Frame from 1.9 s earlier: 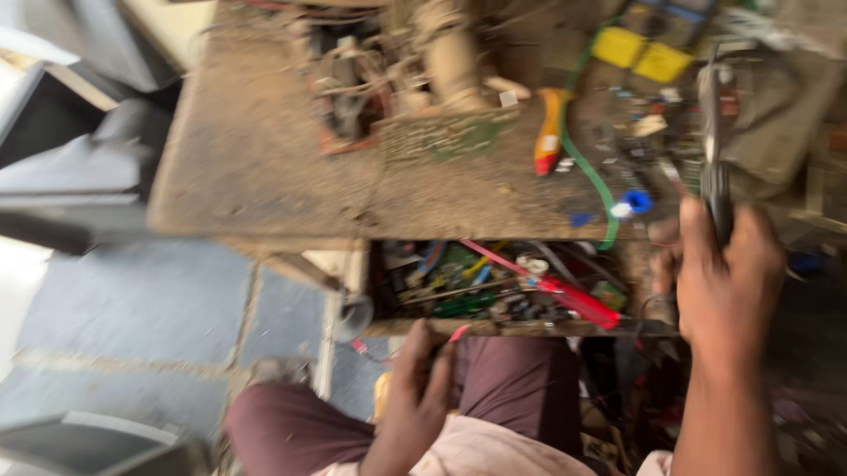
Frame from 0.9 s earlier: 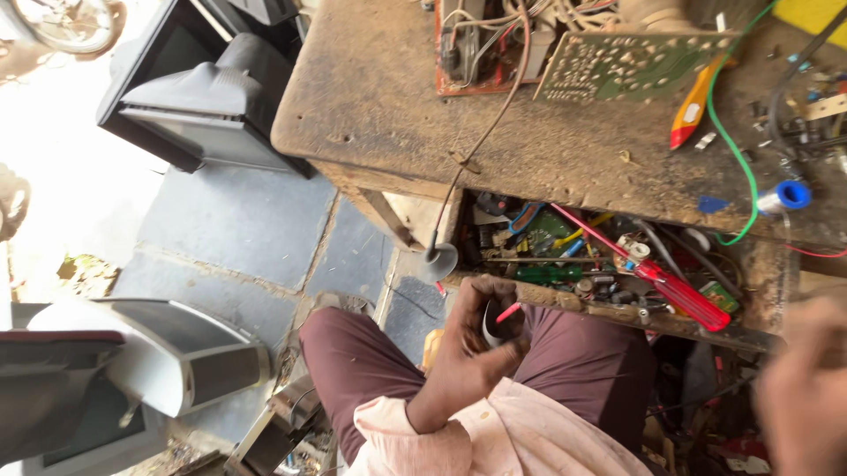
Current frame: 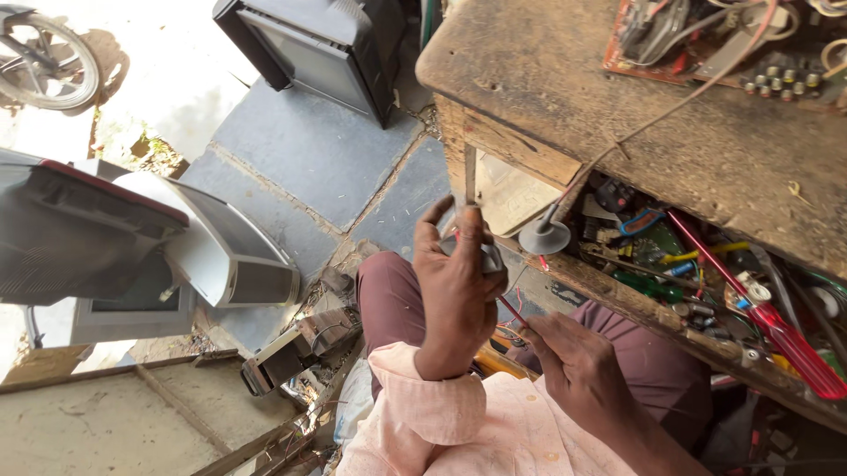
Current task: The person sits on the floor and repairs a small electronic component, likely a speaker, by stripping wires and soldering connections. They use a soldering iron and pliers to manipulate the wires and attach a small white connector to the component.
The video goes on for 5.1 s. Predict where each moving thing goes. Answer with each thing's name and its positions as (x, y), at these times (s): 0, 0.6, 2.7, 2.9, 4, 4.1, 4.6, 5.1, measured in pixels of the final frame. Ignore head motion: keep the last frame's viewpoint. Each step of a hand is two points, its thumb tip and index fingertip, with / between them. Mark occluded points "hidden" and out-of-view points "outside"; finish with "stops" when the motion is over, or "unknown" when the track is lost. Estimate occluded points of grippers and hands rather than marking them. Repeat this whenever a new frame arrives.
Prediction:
grey rubber anode cap without cable: (476, 251) (452, 277) hidden hidden hidden hidden hidden (638, 346)
short red wire piece: (513, 312) (583, 304) hidden hidden hidden hidden hidden hidden
left hand: (464, 212)/(451, 195) (443, 292)/(442, 251) (312, 465)/(301, 461) (313, 463)/(301, 458) (311, 456)/(285, 440) (308, 459)/(281, 441) (295, 405)/(262, 371) (622, 362)/(636, 253)
right hand: (532, 335)/(529, 326) (568, 332)/(566, 321) unknown

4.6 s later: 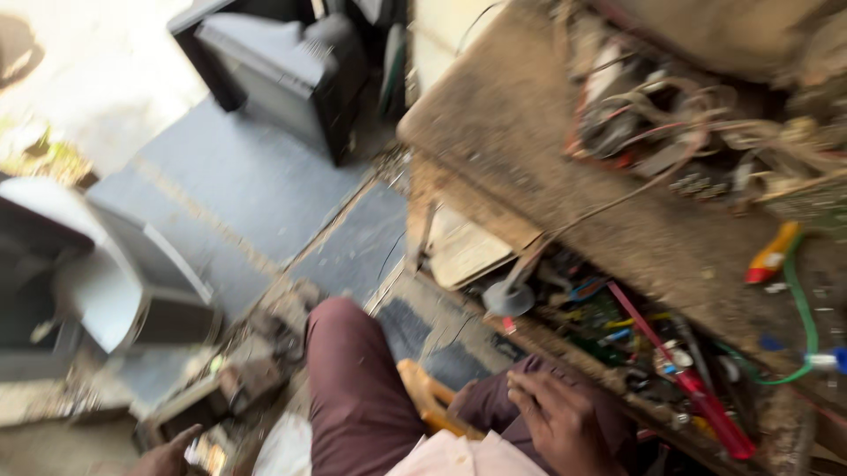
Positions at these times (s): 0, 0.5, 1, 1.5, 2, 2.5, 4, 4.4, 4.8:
grey rubber anode cap on a long cable: (508, 299) (508, 299) (508, 299) (508, 299) (508, 299) (508, 299) (597, 337) (572, 336) (572, 336)
grey rubber anode cap without cable: hidden (600, 399) (706, 412) (703, 377) (595, 387) hidden (532, 360) (526, 356) (527, 354)
left hand: (227, 417)/(196, 377) (583, 413)/(607, 309) (718, 410)/(737, 327) (711, 361)/(727, 377) (601, 369)/(612, 363) (494, 340)/(492, 315) (567, 319)/(568, 332) (548, 322)/(557, 323) (548, 320)/(556, 323)
right hand: (521, 393)/(520, 377) (666, 421)/(675, 385) (722, 410)/(718, 395) (746, 430)/(737, 394) (660, 402)/(675, 381) (564, 355)/(575, 330) (633, 351)/(638, 320) (628, 347)/(650, 318) (623, 349)/(645, 319)

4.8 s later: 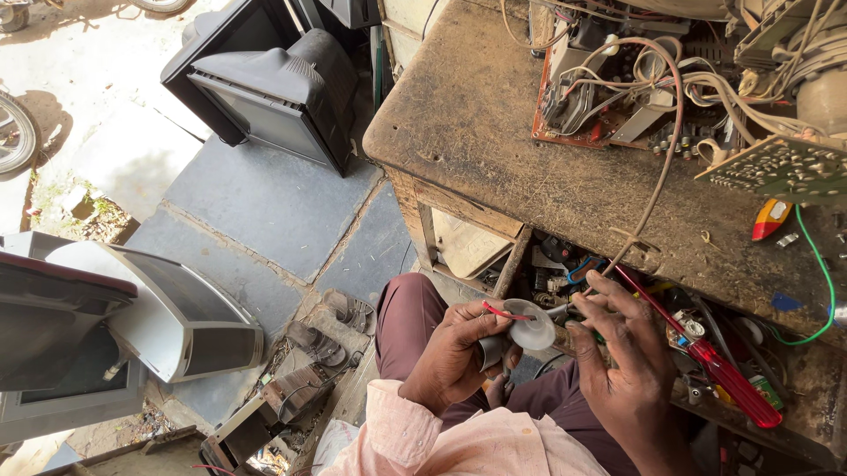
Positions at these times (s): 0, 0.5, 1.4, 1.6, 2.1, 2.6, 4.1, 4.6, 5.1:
grey rubber anode cap on a long cable: (529, 325) (558, 343) (581, 353) (584, 354) (589, 371) (578, 375) (566, 372) (562, 373) (548, 353)
grey rubber anode cap without cable: (490, 352) hidden hidden hidden hidden (534, 397) (523, 381) (519, 378) (506, 374)
left hand: (503, 316)/(511, 317) (536, 367)/(542, 339) (560, 393)/(573, 360) (557, 393)/(571, 362) (562, 406)/(569, 381) (571, 384)/(575, 362) (550, 377)/(566, 353) (545, 376)/(566, 351) (530, 346)/(537, 315)
right hand: (570, 328)/(578, 297) (578, 340)/(572, 318) (588, 359)/(587, 328) (586, 366)/(590, 331) (582, 367)/(595, 347) (593, 366)/(588, 356) (593, 335)/(577, 334) (594, 336)/(580, 333) (593, 363)/(595, 327)

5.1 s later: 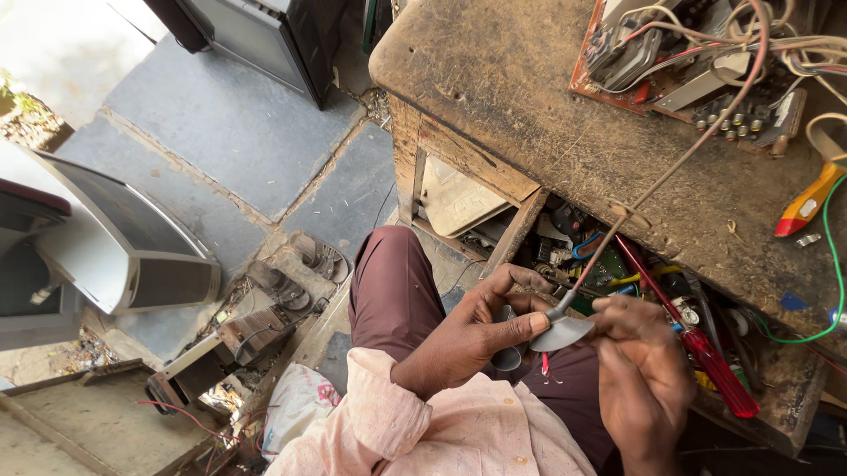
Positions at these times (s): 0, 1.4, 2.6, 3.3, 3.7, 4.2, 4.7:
grey rubber anode cap on a long cable: (561, 332) (489, 250) (512, 265) (512, 265) (515, 270) (516, 278) (512, 282)
grey rubber anode cap without cable: (504, 346) (527, 357) (759, 235) stops
left hand: (542, 323)/(549, 290) (519, 340)/(539, 298) (495, 305)/(489, 289) (491, 308)/(489, 284) (507, 321)/(502, 289) (514, 322)/(516, 302) (509, 325)/(511, 306)
right hand: (602, 344)/(612, 309) (543, 360)/(559, 341) (818, 342)/(844, 346) outside unknown

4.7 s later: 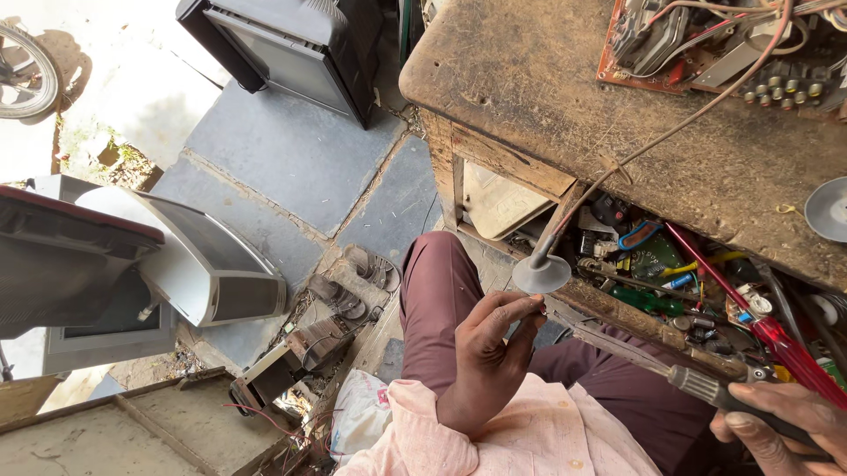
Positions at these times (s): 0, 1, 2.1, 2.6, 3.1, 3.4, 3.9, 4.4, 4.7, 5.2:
soldering iron with black handle: (696, 383) (683, 382) (662, 380) (666, 387) (666, 388) (670, 388) (671, 390) (668, 389) (668, 395) (675, 394)
left hand: (543, 318)/(542, 298) (532, 326)/(537, 306) (528, 324)/(530, 302) (530, 326)/(534, 304) (536, 328)/(535, 306) (535, 329)/(536, 301) (535, 329)/(539, 308) (532, 331)/(539, 304) stops
right hand: (739, 410)/(744, 384) (721, 406)/(719, 382) (693, 406)/(693, 381) (701, 418)/(699, 391) (702, 418)/(703, 390) (705, 415)/(708, 392) (710, 414)/(708, 392) (708, 412)/(705, 392) (709, 417)/(704, 394) (718, 419)/(714, 394)

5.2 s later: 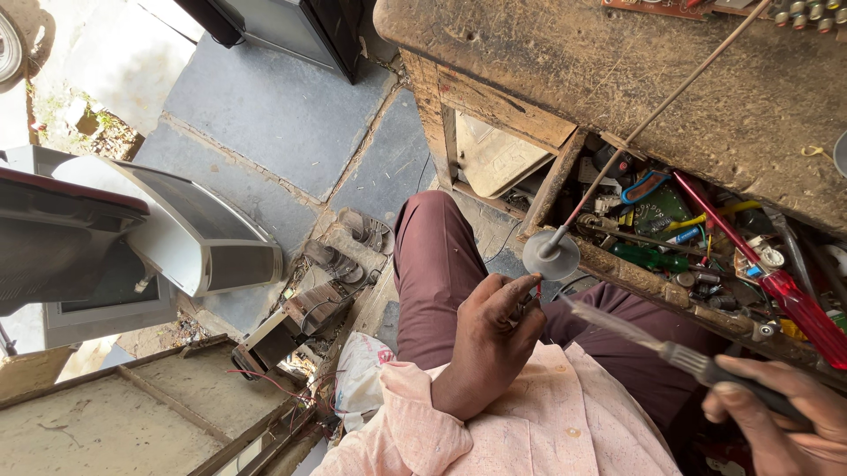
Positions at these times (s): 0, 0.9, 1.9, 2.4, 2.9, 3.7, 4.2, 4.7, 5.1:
soldering iron with black handle: (686, 358) outside hidden hidden hidden hidden hidden hidden outside
grey rubber anode cap on a long cable: (551, 255) (521, 251) (552, 252) (564, 256) (578, 253) (590, 255) (595, 253) (609, 260) (588, 255)
left hand: (537, 307)/(538, 274) (507, 311)/(511, 279) (556, 313)/(558, 260) (549, 314)/(584, 276) (575, 317)/(603, 280) (585, 318)/(611, 286) (595, 305)/(614, 282) (593, 321)/(616, 291) (579, 311)/(599, 282)
right hand: (731, 383)/(728, 358) outside (562, 315)/(549, 296) (569, 310)/(558, 307) (595, 313)/(589, 288) (598, 312)/(598, 292) (600, 309)/(602, 289) (601, 321)/(614, 304) (671, 318)/(690, 310)

